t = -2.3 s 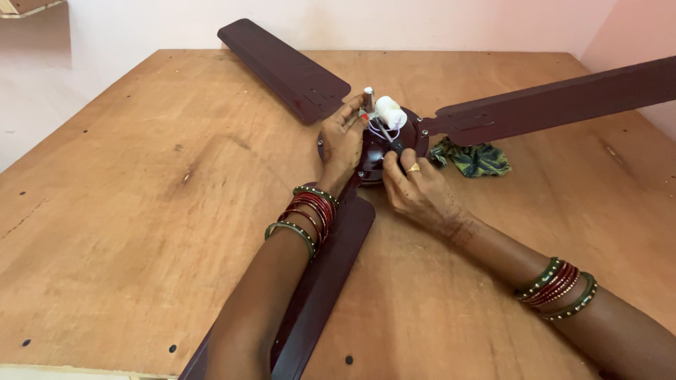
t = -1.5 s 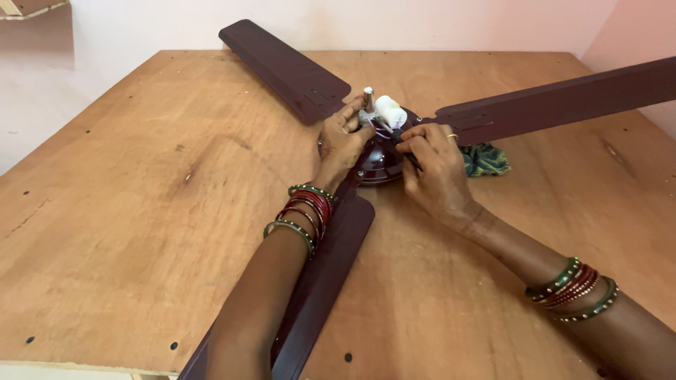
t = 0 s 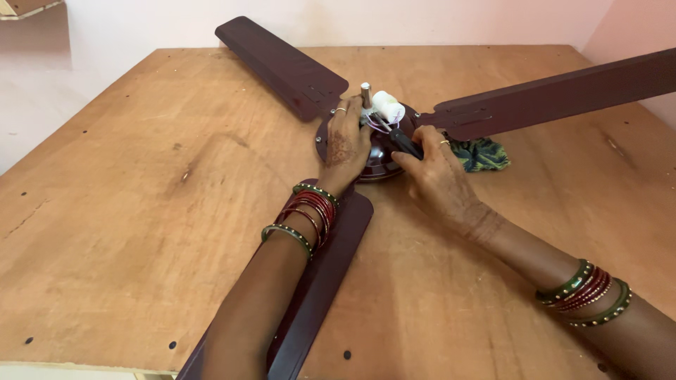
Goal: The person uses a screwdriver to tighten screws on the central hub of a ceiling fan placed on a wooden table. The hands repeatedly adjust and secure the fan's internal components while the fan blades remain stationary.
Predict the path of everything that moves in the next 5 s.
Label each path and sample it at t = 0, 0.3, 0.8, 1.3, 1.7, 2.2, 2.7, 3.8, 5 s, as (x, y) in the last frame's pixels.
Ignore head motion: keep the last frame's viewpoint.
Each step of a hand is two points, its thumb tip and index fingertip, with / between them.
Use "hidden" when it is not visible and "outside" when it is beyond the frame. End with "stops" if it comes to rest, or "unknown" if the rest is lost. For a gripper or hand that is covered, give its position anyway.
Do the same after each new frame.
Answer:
black-handled screwdriver: (397, 135) (394, 137) (393, 138) (409, 112) (439, 75) (411, 73) (414, 73) (406, 75) (401, 131)
right hand: (415, 168)/(396, 150) (405, 169)/(392, 153) (408, 171)/(392, 154) (417, 138)/(407, 116) (404, 93)/(417, 103) (389, 105)/(394, 107) (389, 102)/(392, 105) (386, 102)/(398, 109) (407, 146)/(410, 123)

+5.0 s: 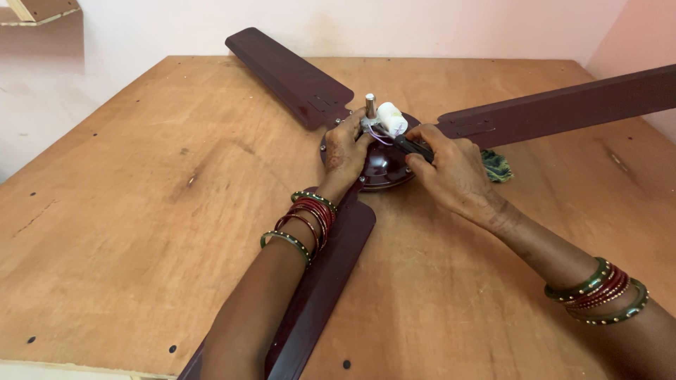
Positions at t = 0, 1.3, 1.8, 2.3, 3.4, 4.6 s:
black-handled screwdriver: (404, 142) (396, 148) (395, 150) (398, 149) (401, 86) (397, 93)
left hand: (373, 133)/(370, 107) (370, 133)/(368, 108) (370, 135)/(368, 110) (371, 134)/(367, 109) (372, 134)/(367, 109) (369, 135)/(357, 89)
right hand: (409, 157)/(412, 135) (406, 175)/(393, 153) (404, 180)/(387, 158) (422, 166)/(409, 137) (389, 109)/(387, 112) (391, 109)/(386, 108)

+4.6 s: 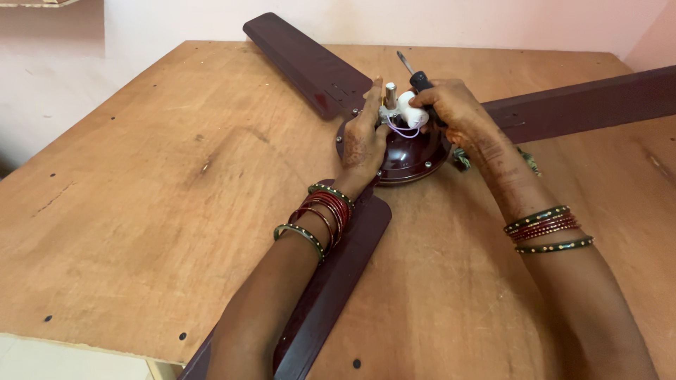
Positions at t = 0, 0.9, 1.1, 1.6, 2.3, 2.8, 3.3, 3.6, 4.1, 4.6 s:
black-handled screwdriver: (419, 81) (432, 78) (425, 116) (424, 132) (423, 134) (421, 135) (419, 138) (421, 137) stops
left hand: (388, 125)/(378, 76) (392, 126)/(388, 94) stops
right hand: (412, 98)/(407, 97) (427, 106)/(435, 81) (429, 133)/(440, 109) (429, 150)/(434, 132) (428, 152)/(430, 130) (433, 145)/(430, 131) (437, 157)/(424, 137) (424, 153)/(434, 133) (422, 163)/(436, 137) (445, 150)/(436, 130)

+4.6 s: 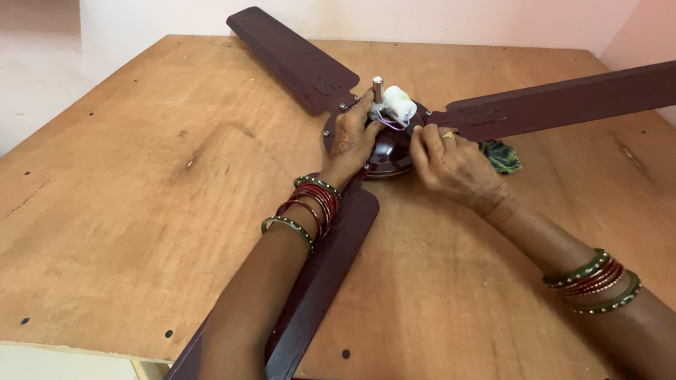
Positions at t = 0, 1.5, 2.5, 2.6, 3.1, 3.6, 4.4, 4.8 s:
right hand: (431, 145)/(422, 125) (416, 130)/(420, 126) (410, 139)/(431, 134) (416, 151)/(434, 127) (409, 140)/(428, 144) (409, 154)/(421, 134) (406, 146)/(425, 137) (415, 149)/(407, 135)

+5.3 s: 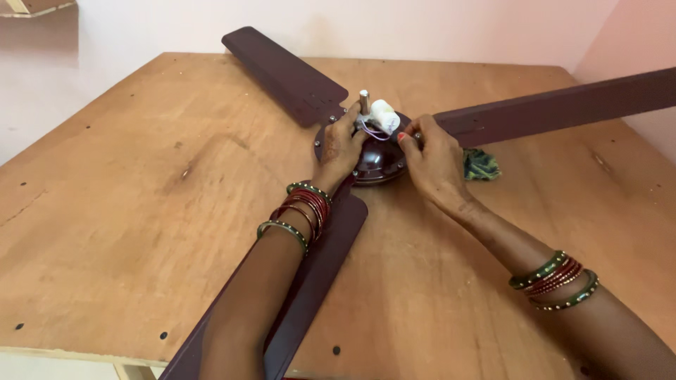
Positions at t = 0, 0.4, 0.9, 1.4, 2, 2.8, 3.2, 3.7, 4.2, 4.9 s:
right hand: (403, 137)/(412, 135) (404, 150)/(398, 136) (392, 149)/(409, 158) (386, 169)/(401, 138) (403, 158)/(395, 137) (392, 136)/(403, 133) (398, 154)/(383, 138) (398, 138)/(401, 128) (399, 152)/(390, 134) (401, 155)/(392, 138)

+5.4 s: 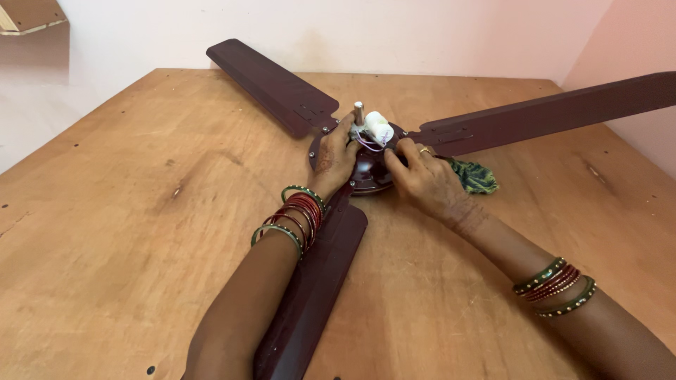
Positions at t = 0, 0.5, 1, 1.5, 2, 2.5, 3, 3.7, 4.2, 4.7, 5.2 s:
black-handled screwdriver: (391, 149) (385, 155) (385, 151) (397, 150) (405, 150) (400, 150) (396, 152) (395, 151) (394, 149) (400, 147) (406, 144)
white fan capacitor with wired bracket: (378, 127) (379, 125) (378, 125) (381, 129) (379, 122) (362, 116) (367, 116) (366, 117) (355, 116) stops
left hand: (359, 141)/(357, 112) (360, 140)/(358, 117) (360, 139)/(357, 116) (362, 145)/(356, 124) (363, 145)/(355, 132) (357, 137)/(347, 124) (360, 139)/(351, 124) (362, 139)/(352, 124) (365, 138)/(348, 126) (361, 137)/(346, 116) (354, 134)/(346, 124)
right hand: (402, 164)/(391, 148) (386, 171)/(391, 148) (387, 158)/(385, 157) (399, 158)/(403, 137) (408, 161)/(408, 136) (403, 164)/(406, 139) (401, 166)/(401, 139) (399, 166)/(398, 139) (394, 161)/(398, 140) (404, 149)/(401, 150) (407, 156)/(410, 137)

